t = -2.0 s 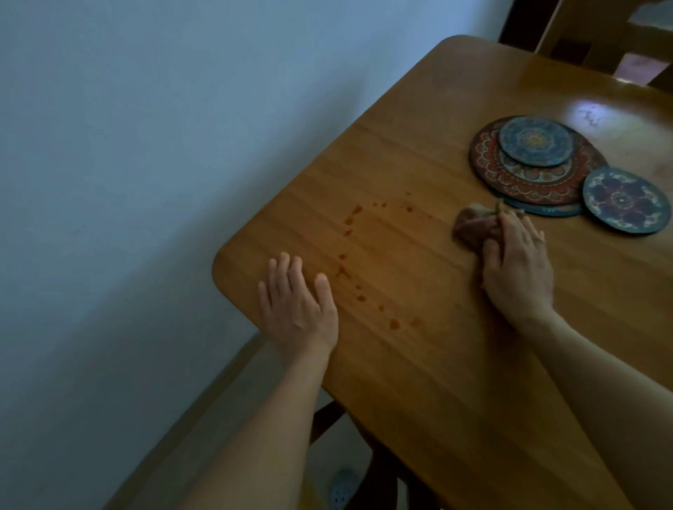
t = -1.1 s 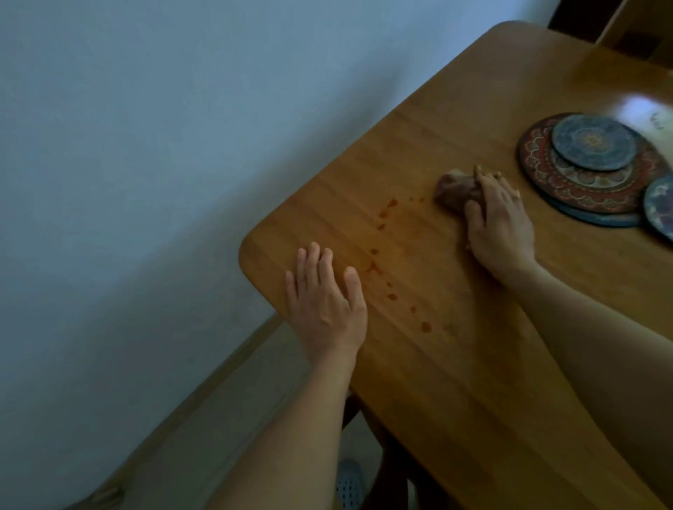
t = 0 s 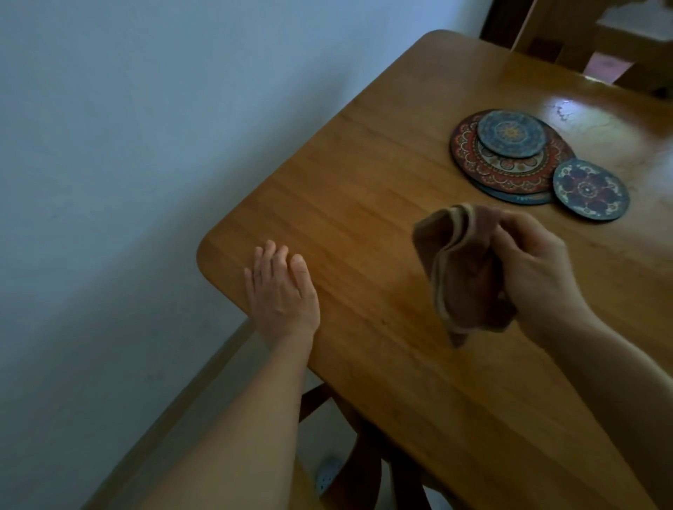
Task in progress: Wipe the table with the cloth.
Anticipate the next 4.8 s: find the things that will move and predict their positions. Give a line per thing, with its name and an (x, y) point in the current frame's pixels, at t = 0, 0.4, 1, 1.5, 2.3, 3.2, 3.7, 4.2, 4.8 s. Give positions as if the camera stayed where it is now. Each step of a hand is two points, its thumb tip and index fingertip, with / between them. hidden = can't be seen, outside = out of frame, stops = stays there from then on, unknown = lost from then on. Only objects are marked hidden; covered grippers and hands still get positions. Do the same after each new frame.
brown cleaning cloth: (466, 269) (414, 241) (461, 332) (351, 257) (273, 196) (419, 262) outside outside outside
left hand: (292, 256)/(281, 243) (295, 256)/(282, 244) (296, 257)/(282, 245) (295, 255)/(280, 243) (295, 264)/(281, 256) (318, 266)/(308, 244) (579, 352)/(574, 312) (598, 371)/(588, 325) (599, 370)/(588, 325)
right hand: (488, 220)/(477, 204) (413, 235)/(430, 208) (474, 328)/(468, 288) (345, 291)/(334, 244) (283, 211)/(261, 191) (424, 289)/(414, 249) outside outside outside

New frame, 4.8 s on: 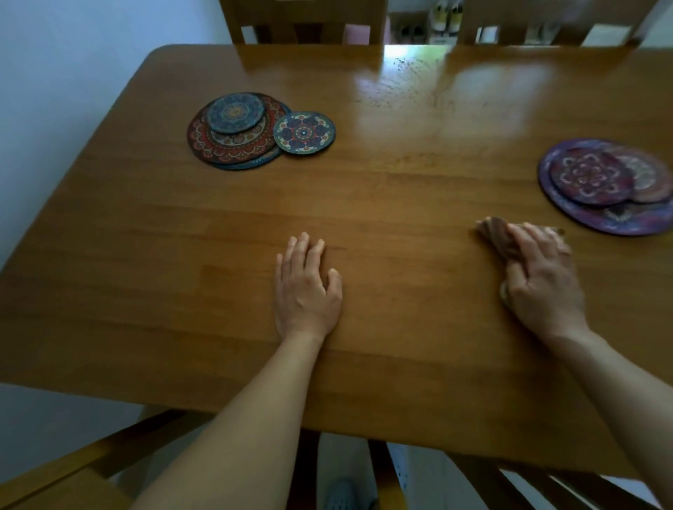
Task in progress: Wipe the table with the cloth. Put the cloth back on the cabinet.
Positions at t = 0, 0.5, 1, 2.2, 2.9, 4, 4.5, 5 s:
brown cleaning cloth: (503, 238) (368, 307) (473, 326) outside outside outside outside outside
left hand: (331, 265)/(318, 236) (324, 290)/(333, 276) (414, 291)/(396, 276) outside outside outside outside outside
right hand: (514, 265)/(515, 228) (362, 344)/(356, 302) (499, 365)/(469, 324) outside unknown

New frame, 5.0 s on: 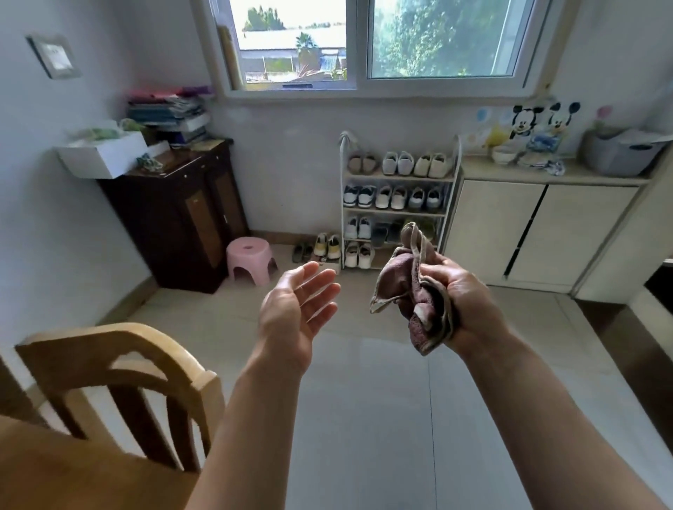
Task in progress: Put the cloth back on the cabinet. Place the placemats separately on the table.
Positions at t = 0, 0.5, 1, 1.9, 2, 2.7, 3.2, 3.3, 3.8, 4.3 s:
brown cleaning cloth: (414, 289) (371, 198) (260, 159) (169, 133) (164, 134) (154, 156) (154, 129) (154, 129) hidden hidden
left hand: (300, 272)/(320, 266) (295, 182)/(305, 179) (200, 159)/(209, 154) (136, 144)/(140, 142) (133, 142)/(137, 140) (126, 151)/(129, 150) (108, 140)/(111, 138) (99, 140)/(102, 138) (31, 159)/(34, 158) outside
right hand: (411, 272)/(401, 251) (367, 187)/(359, 177) (258, 154)/(249, 147) (169, 135)/(160, 132) (166, 137)/(158, 134) (160, 152)/(162, 153) (134, 137)/(127, 137) (123, 136)/(115, 134) (53, 147)/(44, 146) outside

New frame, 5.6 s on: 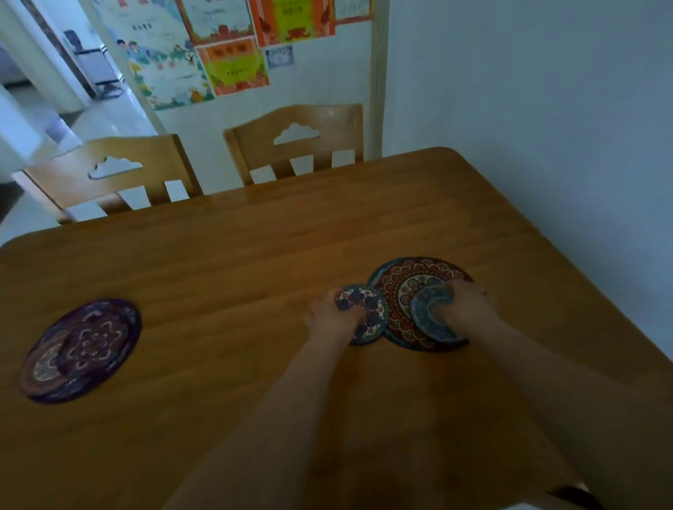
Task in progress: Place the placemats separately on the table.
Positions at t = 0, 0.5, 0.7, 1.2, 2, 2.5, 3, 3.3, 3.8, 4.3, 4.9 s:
small blue round placemat: (439, 312) (447, 319) (415, 270) (337, 206) (320, 201) stops
small navy floral placemat: (361, 313) (357, 316) (332, 287) (268, 228) (233, 230) (143, 239) (129, 240) stops
small purple floral placemat: (93, 345) (93, 345) (93, 345) (93, 345) (93, 345) (93, 345) (93, 345) (93, 345) (91, 344) (101, 359) (106, 369)
small orange patterned placemat: (44, 364) (44, 364) (44, 364) (44, 364) (44, 364) (44, 364) hidden hidden hidden (70, 360) (63, 360)
left hand: (367, 304)/(342, 291) (345, 303)/(332, 299) (314, 271)/(307, 269) (255, 239)/(250, 237) (224, 241)/(216, 241) (132, 256)/(128, 257) (108, 254)/(102, 257) (76, 290)/(72, 285) (73, 343)/(59, 324) (51, 359)/(33, 351) (26, 359)/(23, 363)
right hand: (435, 309)/(448, 289) (456, 291)/(461, 291) (425, 248)/(427, 248) (342, 212)/(350, 208) (291, 219)/(303, 207) (216, 240)/(214, 234) (178, 248)/(173, 242) (156, 280)/(150, 278) (113, 328)/(124, 312) (122, 336)/(122, 331) (124, 344)/(129, 338)

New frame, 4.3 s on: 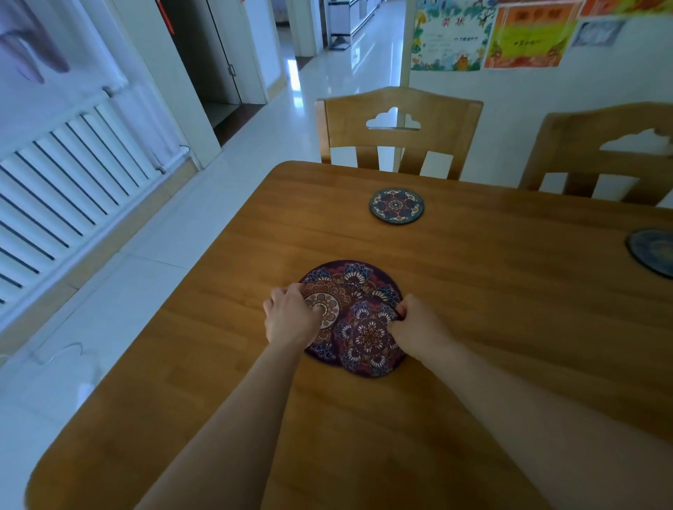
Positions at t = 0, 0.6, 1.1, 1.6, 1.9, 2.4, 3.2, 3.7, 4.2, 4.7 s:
large teal patterned placemat: outside outside outside outside outside outside outside outside outside (527, 335)
small purple floral placemat: (370, 338) (375, 354) (382, 439) (396, 504) outside outside outside stops
small orange patterned placemat: (322, 310) (325, 312) (277, 427) (263, 487) (249, 474) stops
left hand: (317, 305)/(301, 287) (309, 300)/(302, 301) (257, 436)/(255, 417) (240, 501)/(213, 470) (320, 466)/(303, 434) outside outside outside (642, 394)/(626, 369) (495, 364)/(464, 337)
right hand: (391, 321)/(393, 316) (402, 338)/(401, 329) (416, 426)/(411, 407) (429, 500)/(425, 467) outside outside outside outside outside outside

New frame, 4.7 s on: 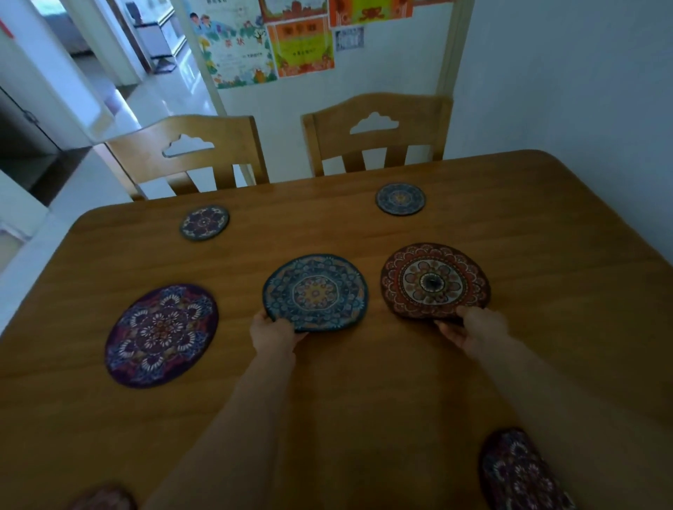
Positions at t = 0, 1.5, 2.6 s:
large red patterned placemat: (433, 282) (421, 289) (421, 289)
large teal patterned placemat: (316, 292) (296, 308) (293, 311)
left hand: (287, 324)/(268, 313) (210, 345)/(201, 335) (191, 350)/(191, 349)
right hand: (453, 312)/(466, 306) (327, 330)/(334, 333) (300, 349)/(301, 360)

